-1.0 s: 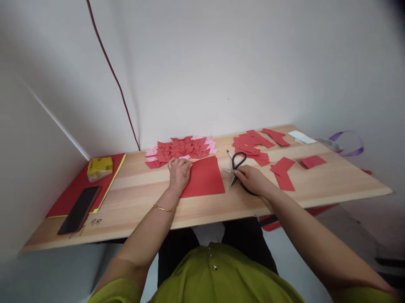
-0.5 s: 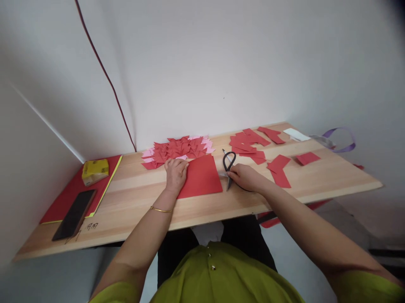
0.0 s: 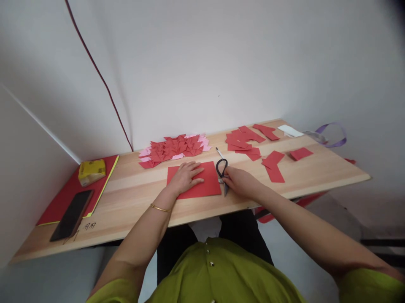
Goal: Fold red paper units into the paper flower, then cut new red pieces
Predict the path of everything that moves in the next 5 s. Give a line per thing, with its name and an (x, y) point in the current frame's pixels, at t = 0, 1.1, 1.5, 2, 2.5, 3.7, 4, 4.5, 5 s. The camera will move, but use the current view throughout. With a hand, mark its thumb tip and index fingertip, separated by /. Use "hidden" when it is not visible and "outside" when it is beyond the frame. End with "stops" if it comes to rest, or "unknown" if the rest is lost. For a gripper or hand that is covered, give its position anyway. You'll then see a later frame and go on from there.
black-handled scissors: (223, 175) (219, 173) (218, 175) (218, 178) (218, 178) (217, 179) (214, 178) (212, 182) (223, 178)
red paper sheet: (194, 180) (187, 176) stops
right hand: (224, 177)/(226, 178) (225, 186)/(218, 181) (227, 185)/(217, 180) (227, 188)/(217, 182) (228, 188)/(218, 183) (226, 188)/(216, 184) (226, 188)/(215, 183) (223, 191)/(211, 187) (233, 188)/(223, 183)

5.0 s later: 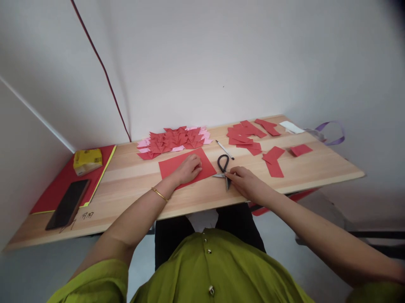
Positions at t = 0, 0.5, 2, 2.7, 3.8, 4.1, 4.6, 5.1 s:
black-handled scissors: (224, 172) (226, 171) (210, 173) (208, 175) (206, 176) (203, 177) (203, 178) (201, 179)
left hand: (200, 168)/(200, 170) (200, 168)/(200, 170) (200, 168)/(200, 170) (200, 167)/(201, 171) (192, 174)/(198, 168) stops
right hand: (233, 181)/(224, 176) (235, 179)/(225, 175) (220, 182)/(211, 178) (219, 184)/(209, 180) (215, 186)/(204, 181) (214, 187)/(203, 182) (211, 187)/(202, 183) (211, 189)/(201, 184)

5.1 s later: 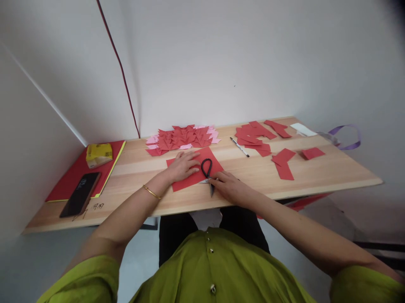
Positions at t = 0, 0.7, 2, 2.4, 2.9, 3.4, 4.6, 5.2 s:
black-handled scissors: (208, 177) (206, 178) (210, 179) (209, 180) (205, 180) (205, 182) (200, 185) (196, 189)
red paper sheet: (194, 169) (195, 169) (203, 169) stops
right hand: (218, 187)/(208, 182) (215, 189)/(206, 183) (221, 190)/(210, 185) (219, 191)/(208, 185) (215, 192)/(206, 186) (214, 193)/(205, 188) (205, 197)/(198, 193) (199, 203)/(192, 200)

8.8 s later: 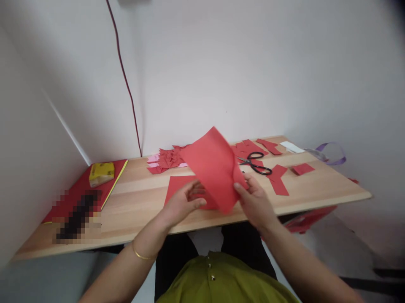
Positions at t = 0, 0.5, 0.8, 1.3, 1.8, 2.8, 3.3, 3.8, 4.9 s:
red paper sheet: (189, 192) (191, 191) (202, 191) (210, 202) (213, 185) (206, 195) (206, 199) stops
red paper sheet: (214, 168) (125, 197) (118, 212) stops
left hand: (203, 195)/(202, 179) (125, 202)/(119, 191) (118, 206)/(106, 195) (198, 231)/(210, 213) (191, 197)/(188, 190) (195, 195)/(195, 188) (192, 194)/(193, 190) (189, 193)/(191, 192) (185, 189)/(187, 192)
right hand: (235, 183)/(234, 174) (208, 217)/(204, 194) (222, 231)/(209, 207) (228, 246)/(212, 214) (230, 193)/(224, 191) (226, 197)/(232, 203) (226, 188)/(224, 192) (226, 190)/(222, 190) (224, 186)/(223, 192)

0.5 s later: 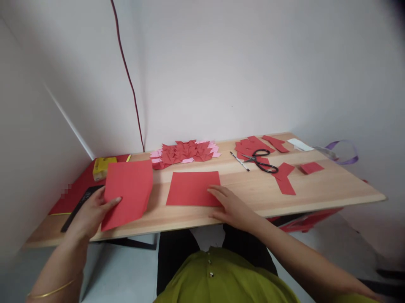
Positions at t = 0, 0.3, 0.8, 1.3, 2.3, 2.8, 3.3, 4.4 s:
red paper sheet: (194, 189) (205, 189) (213, 200) (217, 183) (210, 193) (209, 198) stops
red paper sheet: (128, 193) (122, 207) stops
left hand: (128, 198)/(122, 186) (121, 201)/(109, 190) (201, 229)/(213, 211) (194, 195)/(191, 188) (198, 193)/(198, 185) (195, 192)/(196, 188) (192, 191)/(194, 190) (188, 187)/(190, 190)
right hand: (211, 216)/(207, 192) (225, 230)/(212, 205) (232, 245)/(216, 212) (235, 192)/(228, 189) (231, 196)/(236, 202) (231, 186)/(229, 191) (230, 189)/(226, 188) (228, 185)/(227, 191)

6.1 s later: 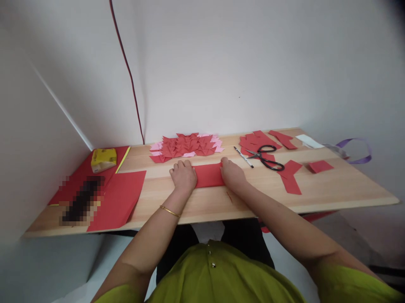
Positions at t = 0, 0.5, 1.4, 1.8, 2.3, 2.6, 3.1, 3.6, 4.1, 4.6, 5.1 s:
left hand: (193, 168)/(188, 165) (198, 173)/(198, 170) (220, 199)/(219, 180) (203, 204)/(202, 187) (197, 206)/(198, 187) (196, 205)/(197, 188) (196, 205)/(197, 188) (195, 205)/(197, 188) (195, 199)/(196, 189) (205, 173)/(203, 167) (204, 171)/(203, 168)
right hand: (224, 167)/(222, 162) (217, 170)/(218, 170) (216, 183)/(217, 165) (216, 183)/(217, 166) (213, 180)/(210, 178) (205, 196)/(205, 194) (232, 187)/(230, 187) (207, 194)/(208, 193) (257, 168)/(255, 168) (261, 161)/(265, 159) (262, 165)/(264, 162)

